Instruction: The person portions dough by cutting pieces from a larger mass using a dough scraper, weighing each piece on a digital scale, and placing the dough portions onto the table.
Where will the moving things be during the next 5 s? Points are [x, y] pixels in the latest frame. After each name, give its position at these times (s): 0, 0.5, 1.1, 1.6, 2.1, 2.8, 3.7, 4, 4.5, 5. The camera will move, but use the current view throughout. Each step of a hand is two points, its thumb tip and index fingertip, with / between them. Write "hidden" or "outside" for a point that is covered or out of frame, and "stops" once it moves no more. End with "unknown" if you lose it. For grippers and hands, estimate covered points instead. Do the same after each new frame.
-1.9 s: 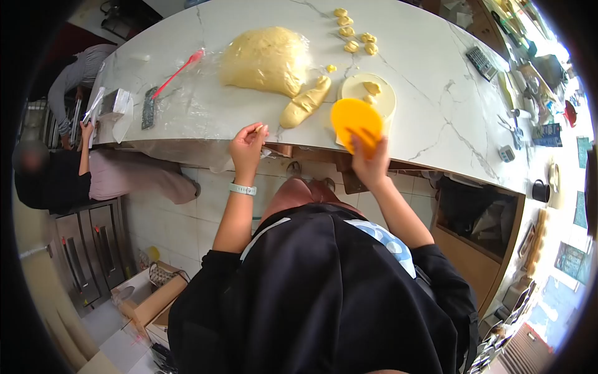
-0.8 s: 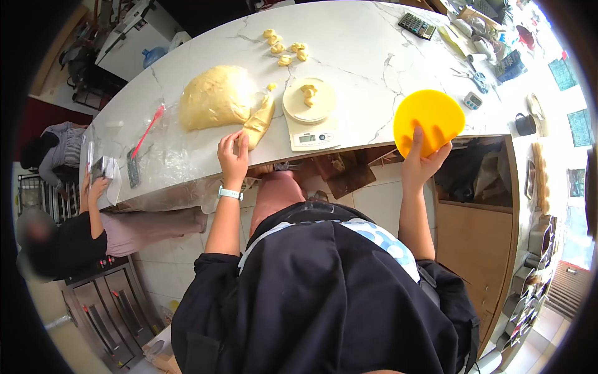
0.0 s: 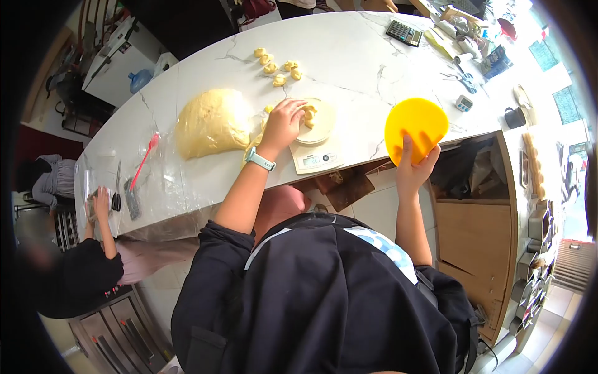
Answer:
orange dough scraper: [416, 129] [349, 125] [320, 142] [406, 146] [399, 125] [436, 158] [240, 142] [220, 159] [345, 97] [308, 129]
long strip of dough: [253, 147] [253, 147] [253, 147] [253, 147] [253, 147] [253, 147] [253, 163] [263, 138] [260, 145] [260, 145]
small dough portion: [309, 115] [309, 115] [309, 115] [309, 115] [309, 115] [289, 65] [284, 57] stops
small dough portion: hidden hidden hidden hidden hidden hidden hidden [247, 177] [284, 128] [290, 125]
left hand: [302, 110]/[305, 105] [278, 156]/[275, 152] [265, 158]/[264, 149] [289, 137]/[289, 128] [260, 169]/[255, 164] [298, 66]/[299, 63] [257, 171]/[239, 163] [248, 180]/[237, 172] [268, 121]/[279, 121] [287, 163]/[295, 150]
right hand: [409, 138]/[422, 135] [347, 138]/[356, 127] [317, 155]/[328, 148] [397, 151]/[415, 150] [392, 129]/[408, 130] [432, 159]/[445, 164] [252, 150]/[248, 128] [235, 165]/[227, 153] [336, 108]/[360, 99] [309, 137]/[322, 119]

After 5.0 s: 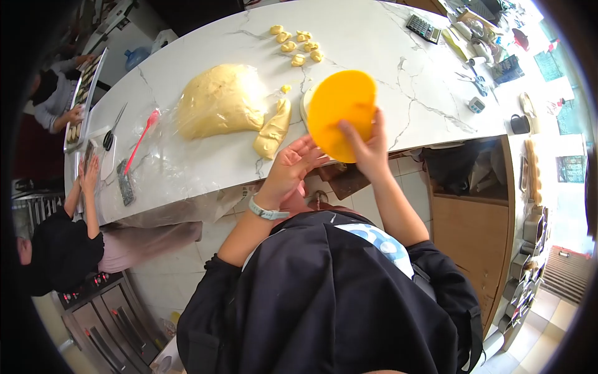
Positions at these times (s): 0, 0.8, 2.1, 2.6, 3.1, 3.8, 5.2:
orange dough scraper: [342, 114] [420, 116] [445, 143] [446, 124] [248, 137] [381, 99] [414, 114]
long strip of dough: [274, 129] [274, 129] [274, 129] [274, 129] [277, 111] [272, 129] [272, 129]
small dough portion: [313, 108] [324, 105] [295, 19] [298, 27] stops
small dough portion: hidden hidden hidden hidden [263, 157] [327, 104] [327, 104]
left hand: [317, 149]/[324, 136] [262, 156]/[272, 141] [292, 19]/[291, 16] [275, 26]/[278, 23] [263, 163]/[252, 152] [311, 106]/[311, 97] [302, 91]/[315, 89]
right hand: [344, 123]/[357, 106] [420, 118]/[431, 116] [446, 146]/[455, 146] [447, 124]/[457, 124] [260, 140]/[250, 123] [376, 106]/[394, 100] [407, 121]/[421, 118]

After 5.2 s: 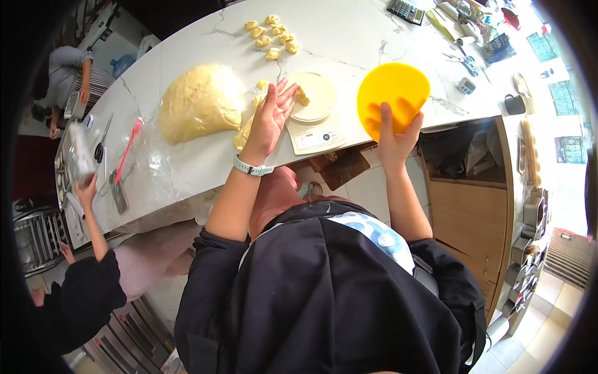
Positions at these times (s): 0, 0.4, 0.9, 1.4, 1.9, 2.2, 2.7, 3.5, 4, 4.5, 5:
orange dough scraper: [392, 99] [405, 95] [206, 138] [268, 112] [214, 151] [296, 109] [400, 98] [391, 92] [392, 92] [264, 123] [360, 87]
long strip of dough: [249, 126] [256, 123] [259, 115] [255, 123] stops
left hand: [270, 87]/[286, 83] [245, 144]/[236, 133] [244, 165]/[237, 160] [239, 157]/[234, 153] [240, 170]/[235, 164] [248, 134]/[249, 126] [261, 109]/[264, 102] [318, 96]/[307, 80] [298, 91]/[296, 83] [273, 154]/[269, 152] [295, 101]/[298, 89]
right hand: [384, 107]/[401, 103] [399, 100]/[412, 97] [233, 160]/[225, 139] [275, 125]/[280, 108] [235, 160]/[233, 147] [297, 127]/[308, 112] [396, 102]/[409, 100] [388, 95]/[398, 95] [389, 94]/[399, 96] [279, 142]/[279, 128] [358, 99]/[372, 89]

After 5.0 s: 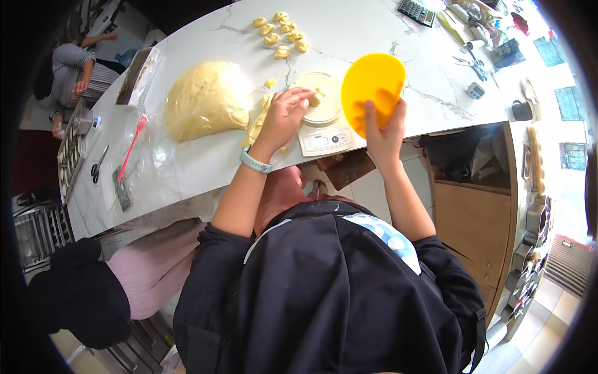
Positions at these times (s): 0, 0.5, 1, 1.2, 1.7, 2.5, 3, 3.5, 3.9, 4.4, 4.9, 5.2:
orange dough scraper: [372, 92] [403, 97] [401, 94] [401, 94] [405, 96] [240, 140] [231, 137] [354, 92] [400, 96] [406, 97] [282, 106] [225, 144]
long strip of dough: [259, 123] [259, 123] [259, 123] [259, 123] [259, 123] [259, 122] [262, 115] [256, 125] [256, 125] [266, 121] [272, 137] [274, 119]
small dough portion: hidden hidden hidden hidden hidden hidden [253, 166] [293, 100] [310, 92] stops
left hand: [305, 103]/[308, 91] [267, 151]/[267, 147] [312, 99]/[321, 83] [320, 95]/[329, 86] [315, 47]/[323, 27] [254, 157]/[244, 152] [258, 165]/[251, 159] [294, 106]/[289, 91] [261, 159]/[256, 155] [259, 143]/[250, 130] [269, 158]/[253, 151] [266, 161]/[250, 153]
right hand: [370, 104]/[384, 93] [401, 100]/[412, 99] [397, 100]/[409, 98] [398, 100]/[410, 98] [403, 100]/[414, 99] [255, 154]/[254, 137] [250, 148]/[245, 131] [347, 108]/[362, 97] [394, 104]/[411, 102] [399, 105]/[414, 102] [287, 137]/[286, 119] [245, 165]/[239, 151]

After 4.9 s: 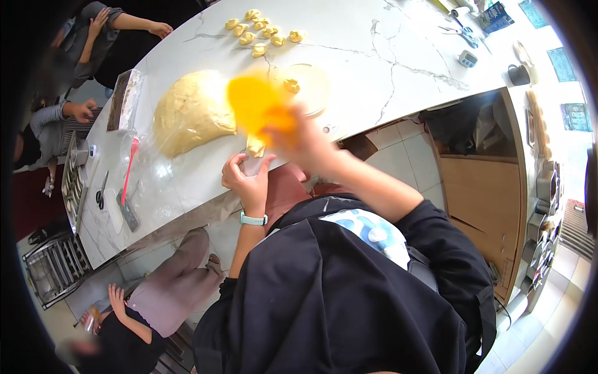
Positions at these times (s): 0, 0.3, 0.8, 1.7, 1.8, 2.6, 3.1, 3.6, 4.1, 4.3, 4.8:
orange dough scraper: [260, 108] [212, 154] [251, 153] [239, 119] [221, 139] [365, 71] [221, 138] [245, 158] [220, 143] [214, 146] [341, 84]
long strip of dough: [255, 140] [256, 121] [260, 124] [249, 139] [241, 108] [247, 104] [253, 113] [264, 120] stops
small dough portion: [292, 86] [292, 86] [291, 82] [287, 23] stops
small dough portion: hidden hidden hidden hidden [252, 153] [295, 87] stops
left hand: [262, 159]/[244, 155] [259, 162]/[242, 157] [299, 87]/[294, 70] [261, 149]/[244, 146] [256, 156]/[243, 150] [276, 99]/[275, 92] [253, 160]/[247, 157] [245, 163]/[240, 161] [248, 167]/[243, 163] [246, 169]/[239, 164] [269, 93]/[264, 77]
right hand: [271, 137]/[266, 120] [236, 172]/[228, 159] [267, 168]/[263, 152] [257, 128]/[247, 105] [244, 139]/[230, 125] [359, 86]/[379, 73] [255, 155]/[239, 136] [265, 174]/[260, 160] [253, 162]/[239, 143] [241, 164]/[229, 147] [337, 105]/[352, 91]

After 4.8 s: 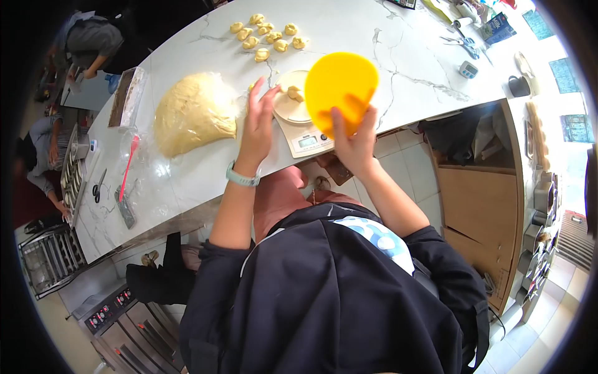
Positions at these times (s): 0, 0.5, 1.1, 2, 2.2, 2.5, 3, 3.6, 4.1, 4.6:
orange dough scraper: [340, 92] [320, 92] [212, 148] [407, 76] [393, 78] [392, 74] [389, 74] [387, 72] [336, 29] [103, 162]
small dough portion: [295, 93] [295, 93] [295, 93] [295, 93] [295, 93] [295, 93] [295, 89] [286, 20] [297, 4] hidden
left hand: [269, 98]/[265, 82] [255, 149]/[239, 148] [237, 170]/[234, 165] [272, 96]/[277, 75] [274, 89]/[280, 71] [275, 80]/[272, 71] [309, 81]/[295, 69] [281, 24]/[290, 17] [216, 83]/[215, 72] [85, 191]/[92, 187]
right hand: [335, 113]/[350, 99] [318, 120]/[328, 100] [240, 168]/[231, 148] [403, 83]/[419, 81] [391, 80]/[405, 80] [389, 79]/[402, 77] [388, 79]/[399, 77] [386, 77]/[396, 75] [341, 49]/[346, 29] [111, 141]/[94, 137]

